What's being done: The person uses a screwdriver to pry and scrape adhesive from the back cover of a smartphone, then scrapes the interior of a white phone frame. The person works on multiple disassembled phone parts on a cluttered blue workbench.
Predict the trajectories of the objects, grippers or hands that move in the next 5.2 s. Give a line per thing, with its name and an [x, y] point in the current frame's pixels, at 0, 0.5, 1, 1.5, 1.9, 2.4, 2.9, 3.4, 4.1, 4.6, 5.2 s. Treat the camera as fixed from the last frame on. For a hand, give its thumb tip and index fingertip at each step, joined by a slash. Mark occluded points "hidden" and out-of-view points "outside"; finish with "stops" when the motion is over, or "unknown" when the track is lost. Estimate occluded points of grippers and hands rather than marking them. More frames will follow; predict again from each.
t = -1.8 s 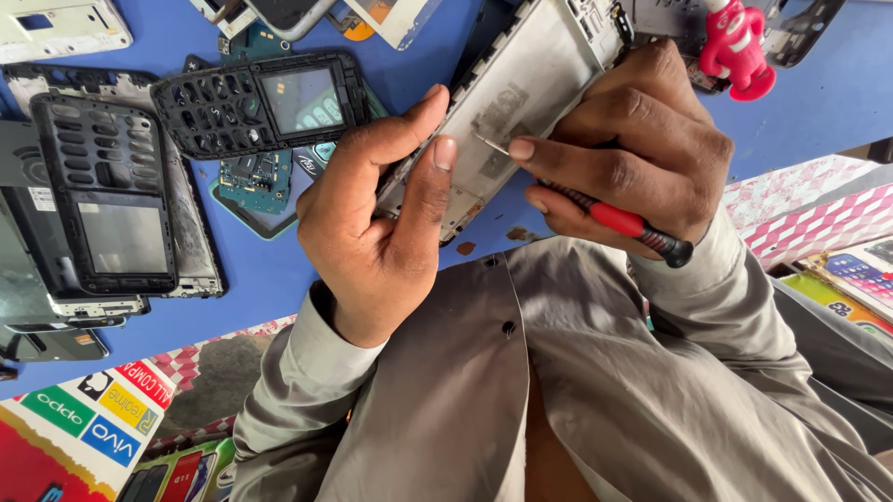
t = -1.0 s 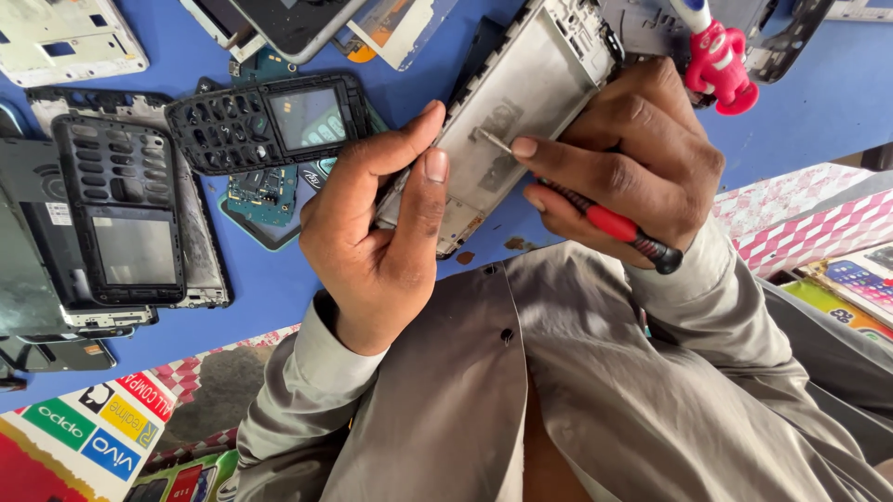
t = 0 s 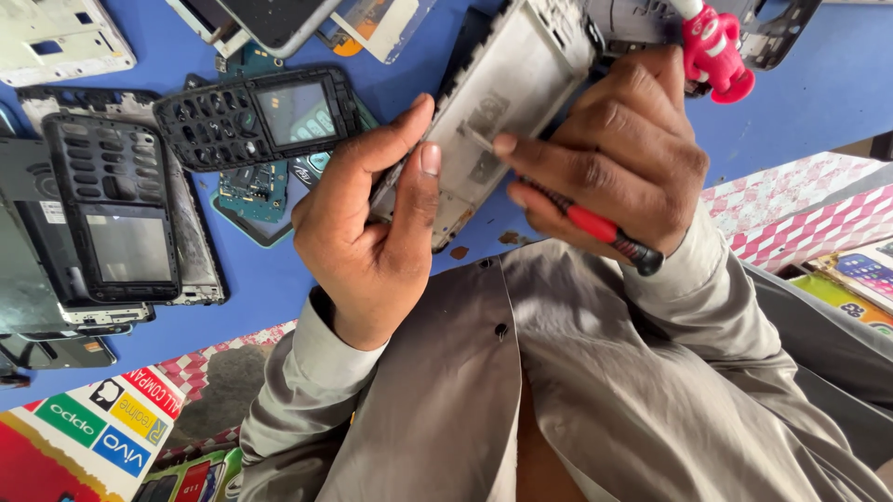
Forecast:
silver phone chassis with black rim: [487, 119] [485, 116] [488, 115] [490, 112] [490, 115] [539, 166] [533, 159] [535, 142] [539, 139] [538, 136] [532, 134]
red and black screwdriver: [578, 215] [582, 211] [583, 211] [583, 217] [586, 198] [749, 161] [732, 152] [757, 119] [776, 125] [773, 114] [767, 112]
left hand: [429, 150]/[418, 129] [427, 146]/[414, 116] [427, 143]/[416, 118] [427, 143]/[417, 118] [428, 144]/[417, 120] [523, 277]/[442, 139] [220, 423]/[322, 266] [315, 391]/[303, 316] [294, 264]/[284, 244] [304, 274]/[306, 265] [322, 289]/[324, 272]
right hand: [499, 193]/[500, 149] [506, 191]/[508, 145] [502, 187]/[509, 149] [508, 186]/[507, 152] [508, 181]/[515, 143] [692, 156]/[719, 94] [696, 112]/[708, 110] [696, 86]/[721, 84] [711, 73]/[716, 84] [713, 64]/[723, 65] [697, 74]/[724, 62]

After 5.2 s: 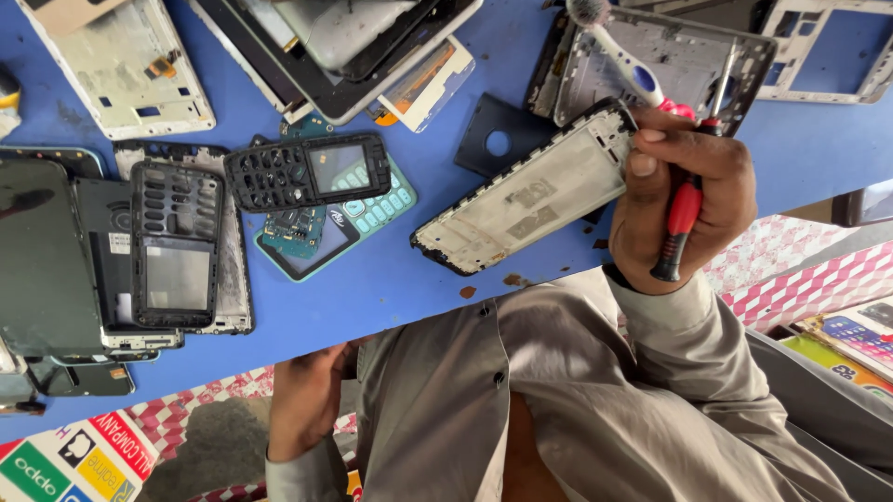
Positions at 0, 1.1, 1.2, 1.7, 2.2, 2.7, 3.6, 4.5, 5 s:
silver phone chassis with black rim: [527, 192] [485, 241] [479, 238] [468, 233] [470, 222] [472, 215] stops
red and black screwdriver: [694, 179] [648, 210] [639, 222] [574, 296] [553, 294] [555, 293] [554, 293] stops
left hand: [337, 329]/[339, 314] [424, 288]/[448, 207] [419, 285]/[448, 208] [422, 273]/[447, 207] [411, 257]/[427, 204] [424, 261]/[421, 206] [432, 262]/[422, 208] [430, 263]/[422, 209] [426, 258]/[419, 205]
right hand: [643, 153]/[661, 145] [595, 180]/[605, 169] [603, 191]/[616, 165] [537, 273]/[535, 251] [499, 258]/[512, 259] [509, 248]/[522, 252] [511, 243]/[519, 259] [504, 246]/[511, 258] [502, 247]/[508, 254]

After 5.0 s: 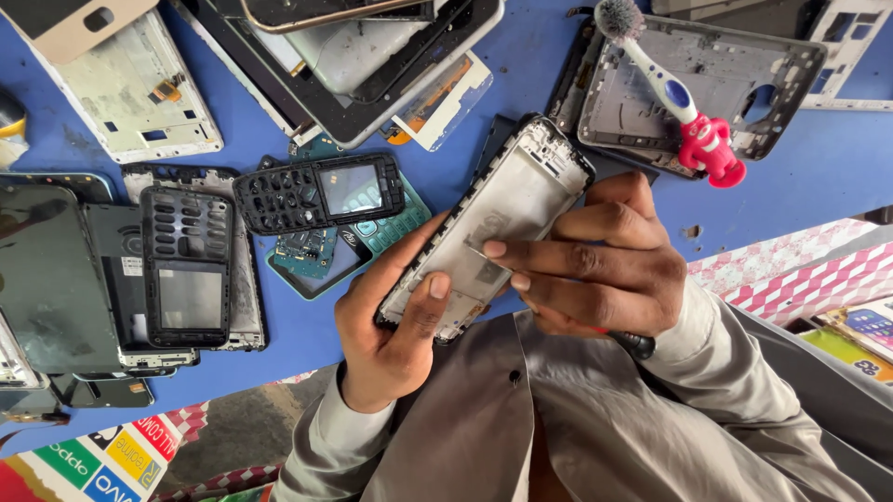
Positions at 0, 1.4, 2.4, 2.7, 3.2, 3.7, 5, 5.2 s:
silver phone chassis with black rim: [486, 230] [487, 258] [493, 236] [495, 229] [494, 212] [497, 230] stops
red and black screwdriver: [575, 310] [613, 342] [608, 230] [610, 201] [616, 178] [608, 185] [585, 172] [585, 172]
black keypad phone front cover: [320, 192] [320, 192] [320, 192] [320, 192] [304, 200] [312, 205] [298, 201] [295, 202]
left hand: [443, 276]/[435, 219] [447, 311]/[446, 255] [441, 299]/[412, 267] [462, 298]/[413, 255] [467, 299]/[404, 235] [470, 304]/[412, 238] [439, 310]/[409, 240] [438, 309]/[412, 240]
right hand: [522, 265]/[529, 276] [561, 309]/[579, 301] [577, 209]/[559, 186] [572, 201]/[545, 173] [608, 179]/[563, 165] [576, 225]/[560, 163] [596, 210]/[579, 183] [601, 213]/[589, 189]

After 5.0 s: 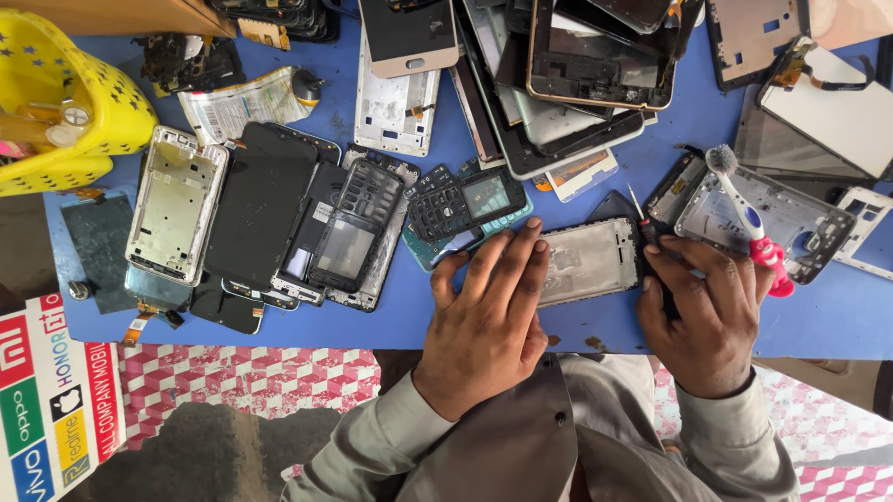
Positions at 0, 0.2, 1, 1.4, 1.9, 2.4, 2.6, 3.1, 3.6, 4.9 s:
left hand: [528, 315]/[537, 247] [529, 312]/[539, 246] [541, 322]/[553, 265] [540, 324]/[555, 275] [542, 324]/[558, 276] [542, 329]/[555, 277] [543, 330]/[557, 279] [544, 330]/[558, 282] [541, 331]/[556, 282] [544, 323]/[548, 275]
right hand: [656, 278]/[653, 249] [661, 278]/[659, 254] [677, 285]/[675, 265] [679, 287]/[676, 266] [684, 289]/[685, 267] [686, 295]/[690, 273] [685, 296]/[691, 273] [680, 295]/[690, 274] [680, 296]/[692, 275] outside

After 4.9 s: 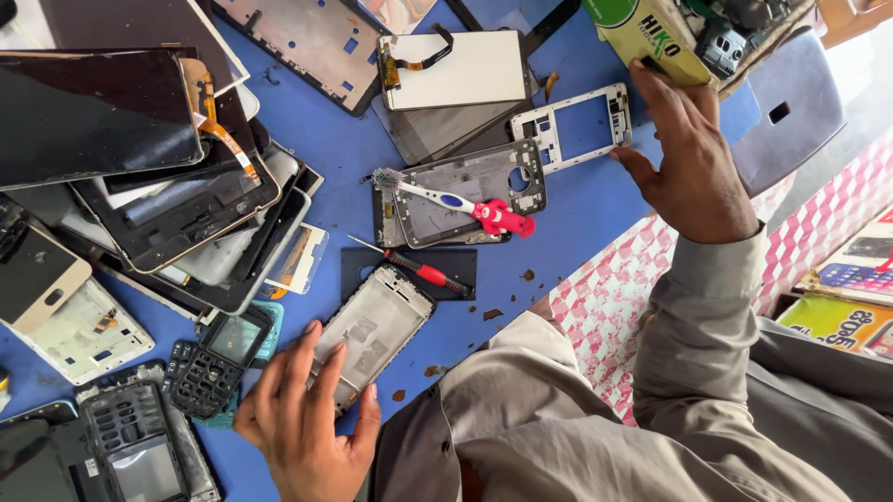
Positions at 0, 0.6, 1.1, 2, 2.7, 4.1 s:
red and black screwdriver: [416, 268] [416, 268] [416, 268] [416, 268] [425, 247] [470, 262]
white phone frame: [572, 128] [572, 128] [598, 140] [381, 369] [337, 360] [362, 359]
left hand: [370, 384]/[338, 348] [371, 385]/[339, 351] [372, 382]/[341, 347] [353, 401]/[345, 353] [281, 396]/[288, 360] [295, 396]/[291, 362]
right hand: [616, 155]/[637, 64] [616, 169]/[636, 77] [640, 141]/[658, 110] [413, 324]/[407, 283] [440, 280]/[424, 242] [439, 296]/[436, 285]

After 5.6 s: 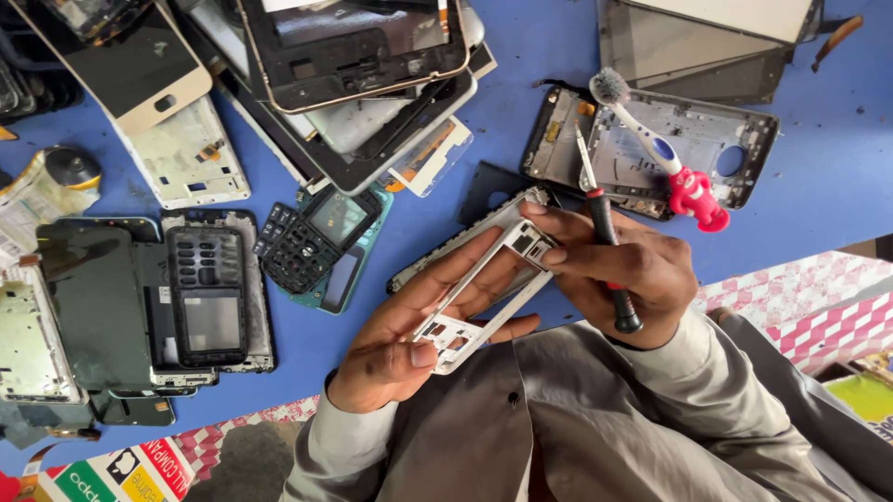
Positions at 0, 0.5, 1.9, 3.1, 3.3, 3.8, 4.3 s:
red and black screwdriver: [606, 237] [632, 257] [587, 270] [562, 255] [573, 259] [573, 269] [558, 290]
white phone frame: [483, 293] [465, 280] [475, 283] [474, 286] [480, 286] [480, 287] [491, 290]
left hand: [423, 346]/[489, 233] [417, 328]/[454, 228] [431, 334]/[466, 227] [450, 347]/[459, 238] [450, 348]/[459, 233] [449, 348]/[464, 235] [465, 315]/[475, 241]
right hand: [555, 255]/[564, 253] [744, 345]/[632, 243] [651, 362]/[570, 260] [574, 322]/[539, 260] [610, 335]/[555, 264] [610, 346]/[553, 266] [592, 361]/[535, 294]

